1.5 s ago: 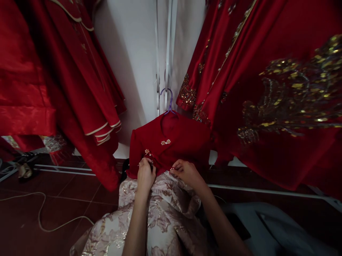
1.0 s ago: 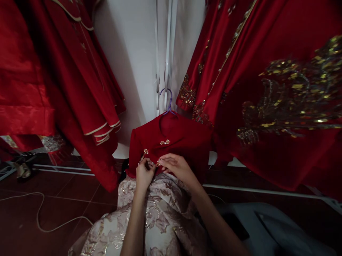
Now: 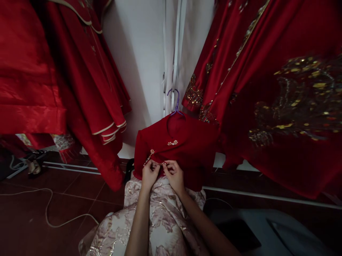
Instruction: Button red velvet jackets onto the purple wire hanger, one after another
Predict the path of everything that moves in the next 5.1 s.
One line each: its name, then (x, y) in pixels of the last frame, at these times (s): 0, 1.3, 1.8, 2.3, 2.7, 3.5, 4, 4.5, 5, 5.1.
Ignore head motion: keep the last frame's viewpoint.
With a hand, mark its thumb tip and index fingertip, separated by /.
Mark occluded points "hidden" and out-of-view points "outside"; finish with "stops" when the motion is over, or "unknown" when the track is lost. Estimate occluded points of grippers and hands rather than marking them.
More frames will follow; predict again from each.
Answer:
left hand: (160, 166)/(160, 166) (161, 168)/(160, 168) (160, 168)/(157, 165) (163, 169)/(158, 167) (163, 170)/(160, 168) (162, 169)/(159, 169) (158, 166)/(156, 164) (157, 156)/(161, 158) (157, 157)/(160, 157) unknown
right hand: (165, 165)/(165, 163) (165, 166)/(162, 162) (166, 166)/(167, 160) (169, 165)/(169, 162) (165, 166)/(164, 163) (166, 167)/(164, 164) (169, 168)/(167, 167) (175, 168)/(176, 175) stops

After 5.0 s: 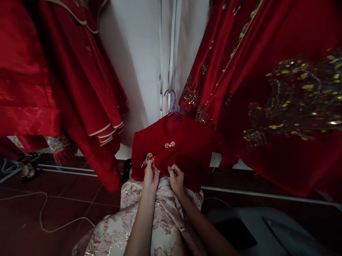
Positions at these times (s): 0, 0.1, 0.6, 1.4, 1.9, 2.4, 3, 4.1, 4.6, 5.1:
red velvet jacket: (172, 149) (172, 148) (175, 148) (177, 148) (178, 149) (178, 148) (175, 133) (145, 164) stops
pink floral brocade dress: (161, 220) (161, 220) (161, 220) (161, 220) (161, 220) (161, 220) (161, 220) (169, 201) (170, 202) (165, 197)
right hand: (170, 168)/(172, 175) (170, 168)/(172, 176) (171, 170)/(171, 175) (171, 168)/(174, 175) (171, 168)/(173, 176) (181, 134)/(175, 130) (188, 129)/(196, 130) (221, 133)/(221, 136) (209, 138)/(208, 139) (235, 131)/(234, 132)

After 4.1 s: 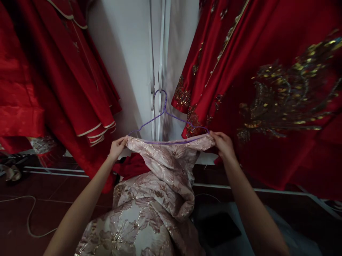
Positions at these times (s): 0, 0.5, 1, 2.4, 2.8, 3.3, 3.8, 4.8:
red velvet jacket: (134, 166) (134, 166) (134, 166) (134, 166) (134, 166) (134, 166) (136, 165) (140, 156)
left hand: (129, 138)/(131, 140) (161, 143)/(164, 144) (163, 149)/(166, 150) (130, 144)/(130, 143) (129, 144)/(129, 143) (136, 132)/(137, 130) (134, 156)/(132, 154) (148, 127)/(145, 127)
right hand: (209, 132)/(209, 135) (197, 137)/(195, 138) (222, 131)/(221, 131) (197, 120)/(197, 122) (198, 120)/(197, 121) (193, 124)/(193, 126) (193, 124)/(192, 126) (189, 135)/(191, 136)

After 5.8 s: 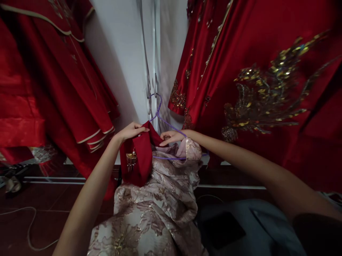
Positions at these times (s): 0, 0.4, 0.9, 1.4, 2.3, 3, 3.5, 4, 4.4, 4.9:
red velvet jacket: (140, 152) (146, 144) (144, 142) (164, 140) (162, 148) (161, 146) (161, 145) (162, 148) stops
left hand: (149, 130)/(143, 136) (147, 132)/(145, 139) (145, 135)/(145, 138) (146, 138)/(144, 141) (160, 155)/(159, 153) (162, 155)/(163, 154) (164, 153)/(165, 154) (159, 179)/(163, 168) (166, 161)/(165, 151) (157, 162)/(157, 161)
right hand: (162, 145)/(161, 143) (188, 123)/(183, 117) (194, 137)/(198, 138) (167, 148)/(168, 151) (169, 156)/(167, 151) (167, 153)/(165, 147) (166, 152)/(164, 143) (179, 173)/(176, 167) (171, 161)/(166, 155) (171, 169)/(170, 166)

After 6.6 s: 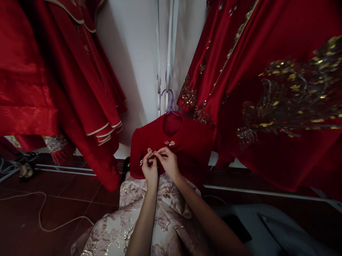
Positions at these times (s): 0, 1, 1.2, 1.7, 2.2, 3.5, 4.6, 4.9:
left hand: (155, 158)/(151, 152) (147, 164)/(149, 155) (148, 168)/(149, 162) (158, 166)/(157, 155) (158, 165)/(157, 160) (161, 167)/(160, 162) (161, 168)/(161, 165) (161, 169)/(161, 166)
right hand: (157, 153)/(158, 153) (175, 165)/(173, 163) (176, 173)/(175, 169) (176, 168)/(175, 167) (167, 160)/(167, 159) (165, 164)/(164, 162) (164, 166)/(167, 161) (164, 167)/(168, 161)

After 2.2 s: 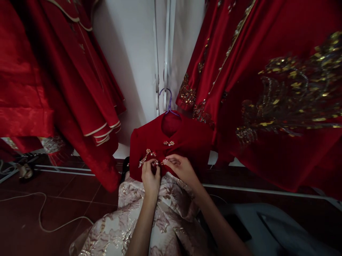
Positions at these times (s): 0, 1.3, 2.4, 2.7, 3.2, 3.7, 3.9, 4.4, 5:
left hand: (157, 165)/(156, 160) (159, 168)/(159, 163) (159, 168)/(160, 165) (159, 169)/(160, 167) (158, 169)/(155, 165) (160, 170)/(160, 165) (161, 170)/(160, 167) (162, 171)/(159, 168) (155, 159)/(155, 160)
right hand: (165, 160)/(165, 159) (164, 164)/(163, 163) (163, 166)/(166, 161) (163, 167)/(167, 161) (163, 169)/(166, 162) (169, 166)/(169, 164) (167, 167)/(166, 166) (166, 171)/(166, 168) (169, 172)/(169, 170)

